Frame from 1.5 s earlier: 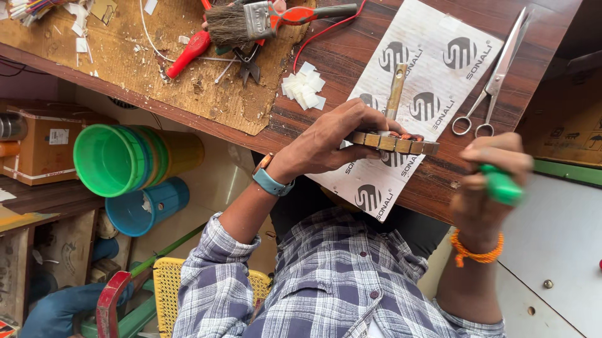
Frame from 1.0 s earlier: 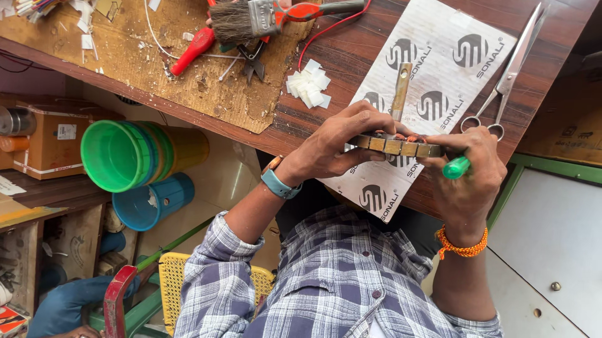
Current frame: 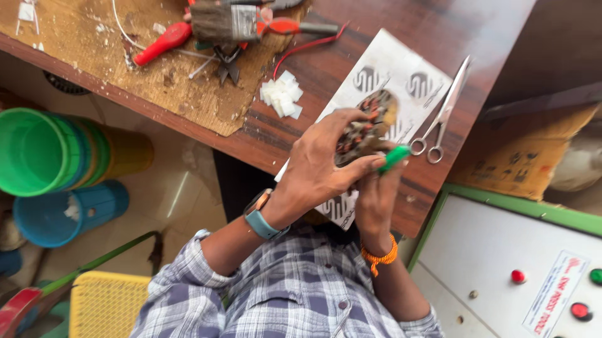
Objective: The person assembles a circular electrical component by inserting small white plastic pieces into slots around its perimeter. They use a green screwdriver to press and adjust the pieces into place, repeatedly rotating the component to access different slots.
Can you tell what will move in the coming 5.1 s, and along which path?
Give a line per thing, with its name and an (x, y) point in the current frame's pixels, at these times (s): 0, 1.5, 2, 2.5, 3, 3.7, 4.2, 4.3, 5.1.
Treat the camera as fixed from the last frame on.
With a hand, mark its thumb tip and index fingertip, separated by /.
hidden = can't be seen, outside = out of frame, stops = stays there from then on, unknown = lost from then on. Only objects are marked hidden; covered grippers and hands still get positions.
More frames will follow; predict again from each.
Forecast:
green-handled screwdriver: (395, 157) (422, 167) (403, 154) (407, 165) (413, 163) (423, 161) stops
left hand: (377, 161)/(362, 114) (343, 147)/(362, 126) (355, 144)/(359, 124) (359, 155)/(353, 127) (360, 141)/(359, 121) (376, 149)/(376, 120) (371, 141)/(368, 125) stops
right hand: (371, 161)/(377, 144) (388, 148)/(396, 125) (370, 142)/(376, 121) (373, 144)/(379, 128) (387, 141)/(388, 128) (404, 139)/(401, 127) (389, 135)/(401, 134) (389, 135)/(402, 133) (384, 138)/(400, 135)

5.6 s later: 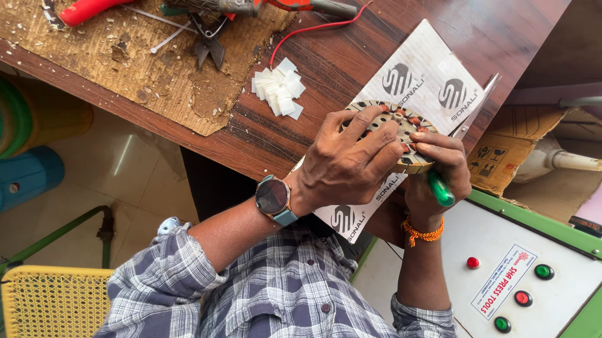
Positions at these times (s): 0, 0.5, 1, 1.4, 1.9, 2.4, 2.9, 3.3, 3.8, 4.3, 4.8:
round motor stator with copper coils and shaft: (390, 134) (395, 142) (395, 137) (404, 132) (409, 134) (406, 132) (392, 147) (413, 152) (434, 158) stops
green-handled screwdriver: (439, 188) (438, 191) (440, 187) (441, 182) (447, 187) (486, 205) (481, 201) (453, 197) (455, 201) (446, 199) (449, 201)
left hand: (394, 157)/(397, 143) (392, 171)/(405, 147) (398, 160)/(401, 136) (391, 156)/(405, 133) (393, 155)/(408, 132) (401, 150)/(402, 118) (376, 174)/(396, 143) (397, 197)/(403, 152) (418, 171)/(429, 158) (428, 171)/(416, 158) (421, 155)/(415, 144)
right hand: (408, 149)/(421, 146) (405, 156)/(422, 149) (414, 151)/(426, 139) (411, 149)/(422, 141) (412, 152)/(424, 137) (517, 223)/(470, 181) (487, 210)/(471, 188) (472, 201)/(453, 184) (445, 190)/(440, 180) (433, 185)/(433, 176) (436, 188)/(434, 177)

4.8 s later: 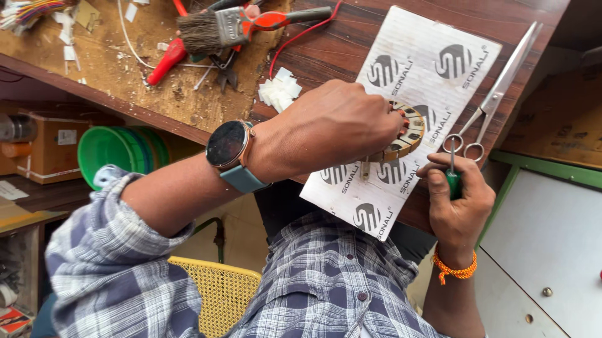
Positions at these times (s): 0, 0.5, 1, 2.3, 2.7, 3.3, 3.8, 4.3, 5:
round motor stator with copper coils and shaft: (390, 131) (371, 131) (362, 137) (373, 134) (366, 143) (322, 127) (383, 133) (359, 130) (361, 159)
green-handled screwdriver: (453, 180) (454, 178) (430, 174) (442, 174) (459, 188) outside (530, 212) (466, 216) (419, 213)
white SONALI cardboard sheet: (400, 122) (400, 122) (400, 122) (400, 122) (393, 133) (362, 126) (383, 113) (374, 108) (363, 119)
left hand: (380, 132)/(372, 122) (364, 173)/(361, 131) (363, 170)/(366, 136) (364, 159)/(381, 140) (357, 162)/(380, 149) (269, 143)/(279, 116) (385, 190)/(333, 118) (378, 172)/(330, 121) (364, 165)/(375, 136)
right hand: (430, 167)/(435, 156) (460, 181)/(437, 166) (429, 176)/(428, 163) (441, 178)/(435, 165) (449, 196)/(445, 166) outside (548, 208)/(532, 184) (486, 215)/(470, 193) (432, 208)/(420, 188)

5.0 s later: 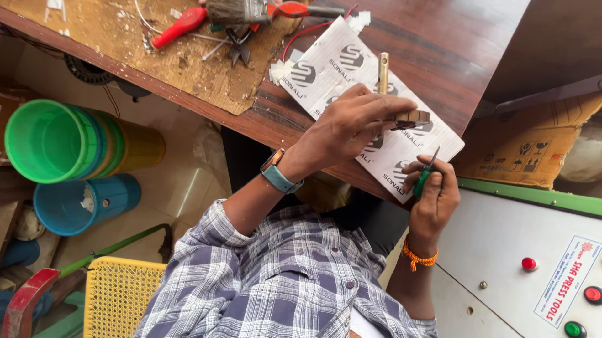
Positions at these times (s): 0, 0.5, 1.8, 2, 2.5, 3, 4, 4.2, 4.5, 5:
round motor stator with copper coils and shaft: (390, 118) (382, 112) (387, 118) (389, 124) (387, 142) (389, 145) (389, 116) (391, 115) (383, 110) (362, 113)
green-handled screwdriver: (422, 179) (424, 175) (397, 184) (398, 183) (395, 156) (391, 129) stops
small white plastic piece: hidden hidden hidden (395, 108) (396, 127) (398, 127) (460, 114) (459, 122) (459, 118) hidden
left hand: (389, 127)/(410, 95) (381, 127)/(389, 92) (383, 138)/(409, 103) (384, 139)/(414, 111) (376, 155)/(416, 135) (379, 157)/(416, 136) (389, 134)/(403, 79) (390, 133)/(405, 99) (383, 125)/(393, 85) (362, 129)/(369, 92)
right hand: (437, 172)/(422, 160) (437, 166)/(422, 154) (396, 151)/(391, 136) (398, 146)/(392, 142) (448, 94)/(444, 85) (404, 124)/(395, 112) (460, 119)/(467, 106) (459, 121)/(466, 106) (457, 123)/(463, 112) (460, 139)/(454, 139)

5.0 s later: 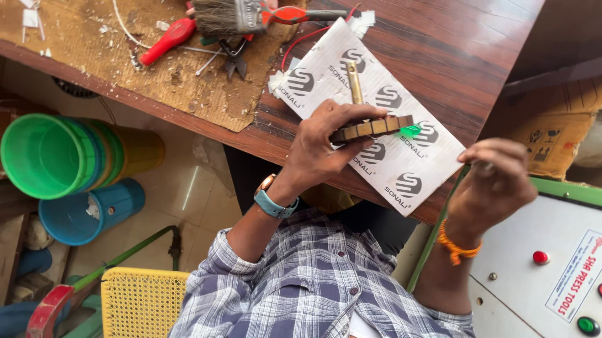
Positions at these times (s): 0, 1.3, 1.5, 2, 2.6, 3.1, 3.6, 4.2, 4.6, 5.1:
round motor stator with copper coils and shaft: (372, 129) (366, 127) (365, 124) (375, 135) (380, 134) (381, 137) (384, 136) (384, 141) (376, 136) (388, 123)
small white plastic piece: hidden hidden hidden (411, 152) hidden hidden hidden hidden (411, 144) (415, 60)
left hand: (372, 144)/(379, 107) (369, 137)/(374, 98) (375, 135)/(378, 111) (376, 148)/(382, 125) (382, 147)/(387, 122) (381, 148)/(387, 125) (381, 148)/(390, 124) (382, 151)/(391, 127) (381, 152)/(389, 94) (404, 137)/(395, 111)
right hand: (478, 156)/(470, 154) (375, 149)/(380, 153) (393, 145)/(391, 144) (419, 146)/(426, 146) (409, 148)/(404, 142) (413, 146)/(410, 142) (413, 143)/(413, 142) (405, 148)/(414, 147) (420, 158)/(428, 161) (420, 59)/(424, 59)

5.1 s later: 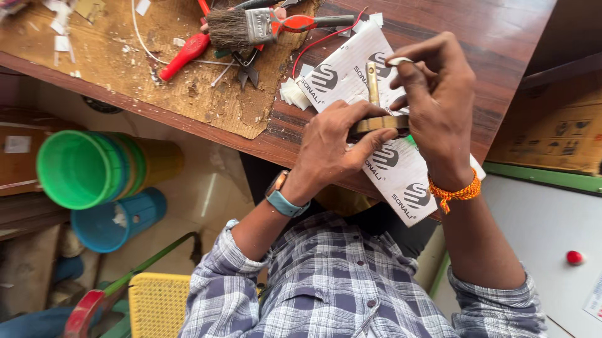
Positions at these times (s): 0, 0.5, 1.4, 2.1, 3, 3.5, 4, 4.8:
round motor stator with copper coils and shaft: (378, 126) (377, 132) (375, 133) (378, 127) (380, 140) stops
small white plastic piece: (399, 62) (387, 84) (396, 157) hidden (423, 154) (409, 150) (414, 149) hidden
left hand: (394, 138)/(385, 113) (379, 145)/(397, 121) (376, 148)/(379, 123) (377, 145)/(383, 102) (380, 153)/(390, 120) (380, 152)/(382, 104) (384, 157)/(383, 107) (384, 153)/(387, 104)
right hand: (403, 61)/(408, 60) (386, 90)/(395, 88) (402, 149)/(410, 150) (426, 299)/(437, 295) (425, 162)/(439, 160) (416, 149)/(421, 149) (419, 149)/(413, 150) (412, 150)/(411, 151)

